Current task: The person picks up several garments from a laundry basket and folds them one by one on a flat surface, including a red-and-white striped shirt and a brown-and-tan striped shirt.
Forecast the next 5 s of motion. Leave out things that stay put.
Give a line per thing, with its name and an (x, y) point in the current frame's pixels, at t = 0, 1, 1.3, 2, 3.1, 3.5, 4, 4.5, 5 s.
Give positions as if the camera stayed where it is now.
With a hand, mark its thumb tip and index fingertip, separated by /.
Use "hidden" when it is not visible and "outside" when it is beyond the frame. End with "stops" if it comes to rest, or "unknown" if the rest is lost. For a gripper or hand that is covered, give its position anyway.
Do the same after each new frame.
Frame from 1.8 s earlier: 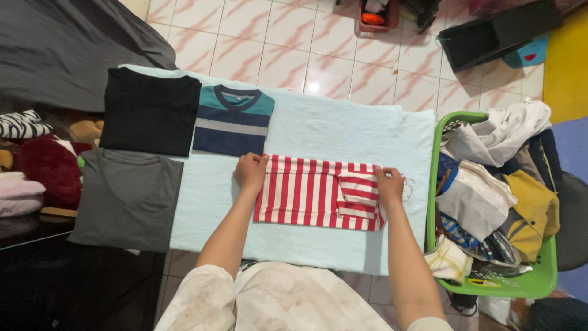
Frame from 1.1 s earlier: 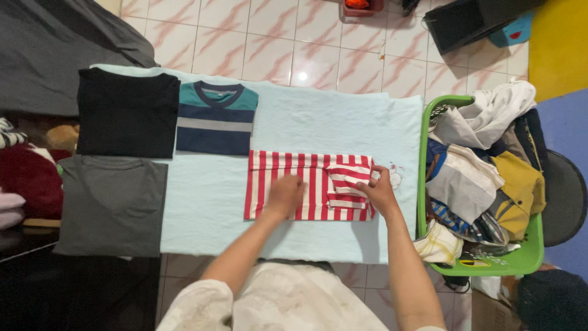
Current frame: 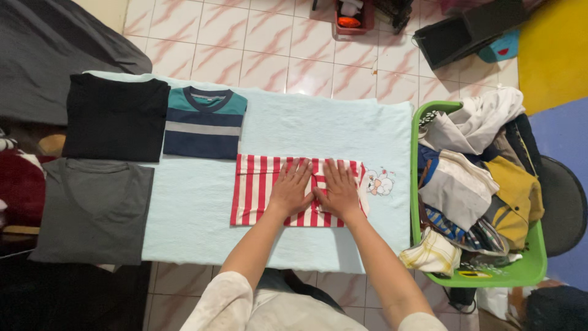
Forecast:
left hand: (315, 191)/(311, 164) (277, 181)/(263, 153) (275, 181)/(263, 153) (273, 178)/(259, 151) (322, 202)/(324, 196) (327, 188)/(323, 187) (325, 177)/(315, 170) (333, 202)/(324, 176) (275, 193)/(253, 174)
right hand: (314, 189)/(325, 163) (325, 181)/(345, 160) (378, 174)/(394, 161) (343, 201)/(360, 183) (345, 202)/(348, 197) (345, 199)/(349, 191) (347, 180)/(353, 183) (332, 198)/(337, 173) (321, 193)/(331, 167)

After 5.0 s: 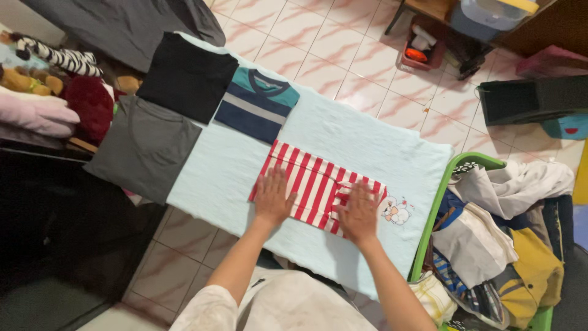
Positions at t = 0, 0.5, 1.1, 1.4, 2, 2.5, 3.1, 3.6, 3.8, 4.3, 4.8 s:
red-and-white striped shirt: (315, 189) (312, 190) (320, 193) (324, 192) (323, 190) (337, 196) (339, 204) (341, 205) (341, 206) (347, 204) (346, 205)
left hand: (296, 191)/(282, 168) (292, 170)/(290, 145) (282, 153)/(281, 144) (282, 154)/(282, 141) (276, 153)/(285, 152) (308, 162)/(317, 156) (369, 189)/(367, 182) (375, 189)/(372, 182) (377, 187)/(377, 176) (344, 200)/(349, 172) (345, 205)/(345, 170)
right hand: (339, 205)/(356, 183) (307, 182)/(326, 162) (249, 199)/(262, 200) (252, 200)/(262, 198) (256, 201)/(260, 196) (296, 211)/(304, 207) (353, 235)/(361, 233) (356, 237)/(362, 237) (358, 237)/(364, 236) (360, 195)/(373, 182) (354, 195)/(373, 178)

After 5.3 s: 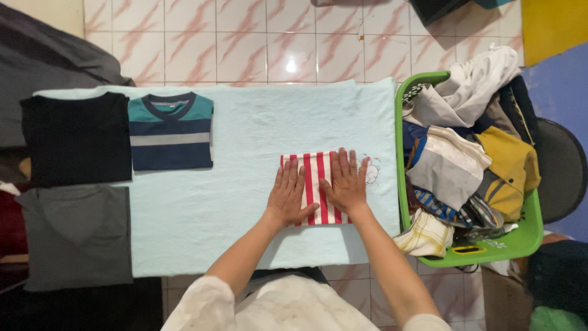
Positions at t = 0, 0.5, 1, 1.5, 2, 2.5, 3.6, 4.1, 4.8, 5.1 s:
red-and-white striped shirt: (314, 188) (318, 184) (311, 182) (309, 179) (304, 188) (279, 206) (176, 219) (157, 180) (180, 131) (176, 133)
left hand: (317, 205)/(300, 167) (320, 212)/(302, 177) (358, 228)/(354, 212) (341, 203)/(338, 195) (274, 208)/(266, 196) (250, 225)/(237, 217) (116, 231)/(120, 221) (99, 157)/(105, 154) (149, 139)/(136, 128) (146, 149)/(145, 150)
right hand: (320, 181)/(334, 153) (330, 193)/(341, 169) (335, 149)/(342, 141) (333, 146)/(334, 141) (328, 149)/(321, 142) (301, 152)/(299, 152) (227, 181)/(224, 178) (204, 152)/(205, 150) (215, 138)/(228, 140) (209, 152)/(219, 153)

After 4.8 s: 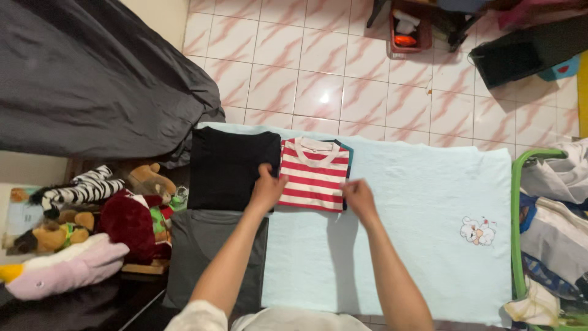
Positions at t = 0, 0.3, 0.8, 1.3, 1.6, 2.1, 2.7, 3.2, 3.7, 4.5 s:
left hand: (286, 181)/(269, 168) (285, 190)/(279, 190) (282, 151)/(279, 144) (279, 148)/(275, 146) (283, 149)/(281, 149) (281, 146)/(273, 156) (332, 149)/(328, 145) (343, 151)/(337, 143) (284, 152)/(274, 151) (288, 156)/(281, 148)
right hand: (341, 184)/(349, 186) (336, 197)/(341, 198) (344, 157)/(348, 152) (340, 152)/(339, 151) (337, 156)/(337, 155) (338, 149)/(342, 161) (349, 191)/(344, 195) (338, 197)/(342, 204) (337, 153)/(343, 155) (340, 164)/(341, 158)

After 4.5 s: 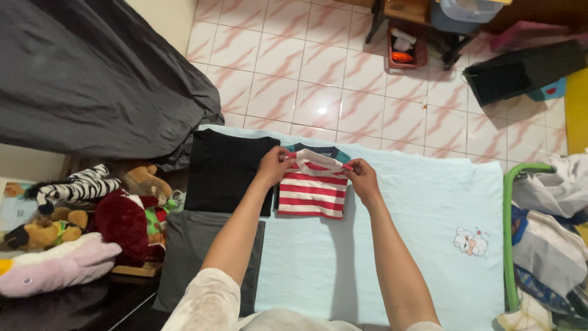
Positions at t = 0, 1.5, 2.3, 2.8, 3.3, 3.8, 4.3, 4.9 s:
red-and-white striped shirt: (312, 186) (316, 179) (316, 176) (315, 175) (325, 181) stops
left hand: (294, 161)/(287, 153) (310, 180)/(297, 158) (309, 182)/(288, 157) (313, 185)/(291, 160) (346, 252)/(336, 225) (406, 303)/(407, 275) outside/(490, 304) (545, 318)/(539, 292)
right hand: (346, 172)/(347, 167) (329, 181)/(343, 167) (312, 192)/(338, 163) (318, 189)/(340, 164) (366, 248)/(386, 230) (439, 311)/(438, 315) outside (561, 321)/(559, 327)

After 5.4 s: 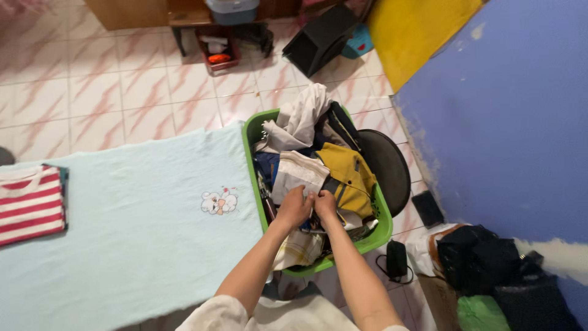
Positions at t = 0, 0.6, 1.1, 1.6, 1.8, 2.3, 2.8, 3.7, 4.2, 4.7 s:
brown, tan and grey striped shirt: (299, 177) (296, 184) (266, 222) (215, 255) (183, 275) (141, 280) (180, 245) (161, 225) (150, 213) (108, 208)
left hand: (311, 197)/(302, 185) (292, 189)/(304, 203) (243, 218)/(258, 218) (216, 256)/(190, 224) (178, 274)/(152, 275) (91, 277)/(84, 279) (145, 257)/(138, 247) (142, 280)/(147, 284) (101, 229)/(108, 226) (26, 249)/(38, 239)
right hand: (309, 191)/(316, 195) (294, 210)/(298, 197) (278, 210)/(274, 210) (227, 219)/(220, 216) (182, 246)/(195, 229) (201, 225)/(199, 215) (252, 175)/(249, 174) (208, 219)/(213, 204) (223, 197)/(226, 199) (223, 197)/(237, 187)

